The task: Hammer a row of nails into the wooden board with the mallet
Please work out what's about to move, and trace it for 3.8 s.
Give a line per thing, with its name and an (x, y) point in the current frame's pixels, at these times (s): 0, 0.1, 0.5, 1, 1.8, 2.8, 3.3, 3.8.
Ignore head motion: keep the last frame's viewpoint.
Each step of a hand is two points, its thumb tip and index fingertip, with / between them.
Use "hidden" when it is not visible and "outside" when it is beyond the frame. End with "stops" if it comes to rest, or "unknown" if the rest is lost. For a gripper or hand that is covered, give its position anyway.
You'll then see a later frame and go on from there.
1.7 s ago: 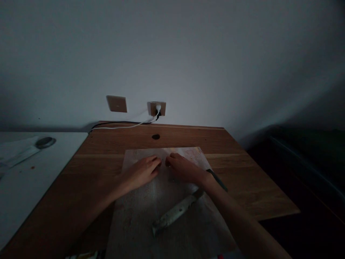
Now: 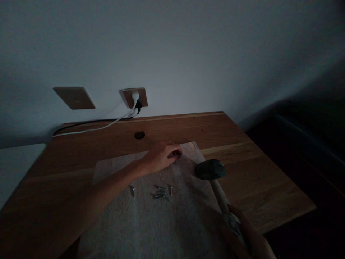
rubber mallet with wooden handle: hidden (219, 197) (219, 196) (219, 190) (212, 178) (211, 180) (213, 181) (216, 190)
small metal nail: (178, 155) (184, 155) (184, 155) (187, 154) (186, 155) (185, 155) (185, 154) (187, 161)
left hand: (177, 157)/(179, 157) (182, 157)/(185, 158) (181, 158)/(184, 161) (182, 159)/(189, 153) (184, 161)/(189, 152) (184, 160)/(189, 148) (183, 160)/(189, 147) (169, 194)/(172, 196)

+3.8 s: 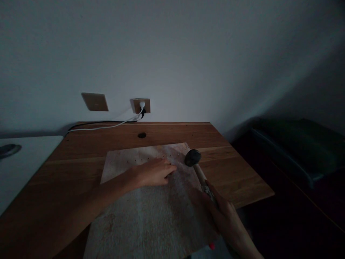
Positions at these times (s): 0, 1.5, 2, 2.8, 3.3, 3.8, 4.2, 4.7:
rubber mallet with wooden handle: (202, 178) (189, 168) (194, 180) (194, 180) (195, 181) (182, 169) (186, 181) (188, 183)
left hand: (165, 177)/(168, 178) (168, 156)/(174, 147) (159, 174)/(163, 175) (158, 154)/(161, 159) (162, 155)/(166, 157) (162, 157)/(166, 147) (155, 178)/(160, 174) (155, 181)/(159, 183)
right hand: (205, 193)/(203, 181) (190, 180)/(189, 169) (196, 194)/(195, 183) (198, 194)/(195, 182) (197, 194)/(194, 183) (183, 180)/(182, 170) (190, 196)/(188, 183) (193, 199)/(191, 186)

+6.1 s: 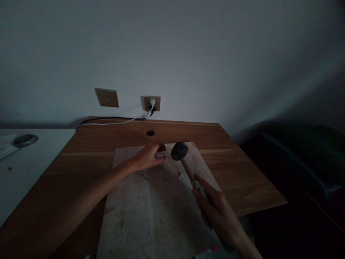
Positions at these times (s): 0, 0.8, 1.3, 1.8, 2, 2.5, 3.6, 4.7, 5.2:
rubber mallet with wooden handle: (190, 173) (201, 180) (202, 180) (200, 181) (197, 184) (173, 170) hidden (190, 179) (166, 172)
left hand: (165, 159)/(166, 153) (157, 154)/(162, 156) (155, 154)/(158, 156) (158, 157)/(160, 157) (157, 157)/(161, 154) (156, 157)/(161, 149) (164, 177)/(164, 180) (152, 157)/(155, 159) (147, 158)/(154, 148)
right hand: (193, 188)/(191, 177) (204, 195)/(202, 183) (204, 195)/(202, 184) (202, 197)/(202, 184) (200, 200)/(199, 186) (175, 184)/(176, 172) unknown

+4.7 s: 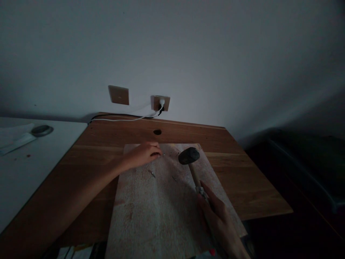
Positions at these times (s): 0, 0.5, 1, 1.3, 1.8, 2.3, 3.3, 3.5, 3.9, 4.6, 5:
rubber mallet with wooden handle: (196, 179) (173, 170) (173, 171) (186, 175) (198, 183) (197, 184) (167, 169) (167, 168) (192, 177) (197, 184) (190, 181)
small metal nail: (151, 173) (151, 173) (151, 173) (151, 173) (151, 173) (151, 173) (151, 173) (151, 173) (153, 174) (144, 153) (146, 154)
left hand: (160, 155)/(162, 158) (155, 156)/(161, 147) (154, 156)/(162, 147) (159, 158)/(162, 147) (174, 179)/(176, 184) (151, 155)/(152, 157) (146, 156)/(154, 143) (146, 157)/(153, 145) (153, 175)/(155, 175) (142, 155)/(145, 156) (143, 156)/(146, 156)
right hand: (199, 194)/(198, 182) (177, 185)/(176, 172) (176, 185)/(174, 173) (189, 192)/(187, 178) (202, 200)/(199, 187) (201, 199)/(199, 186) (170, 182)/(168, 170) (169, 183)/(168, 171) (192, 180)/(190, 178) (189, 184)/(186, 178) (183, 178)/(179, 176)

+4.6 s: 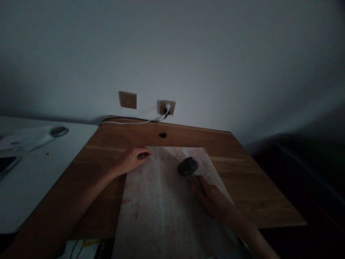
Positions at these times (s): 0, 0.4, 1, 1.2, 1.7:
rubber mallet with wooden handle: (202, 187) (194, 184) (167, 170) (168, 169) (204, 196)
left hand: (148, 156)/(151, 157) (149, 158)/(152, 158) (146, 158)/(153, 148) stops
right hand: (194, 187)/(190, 181) (188, 181)/(184, 178) (162, 168)/(159, 167) (162, 167)/(159, 166) (201, 186)/(209, 173)

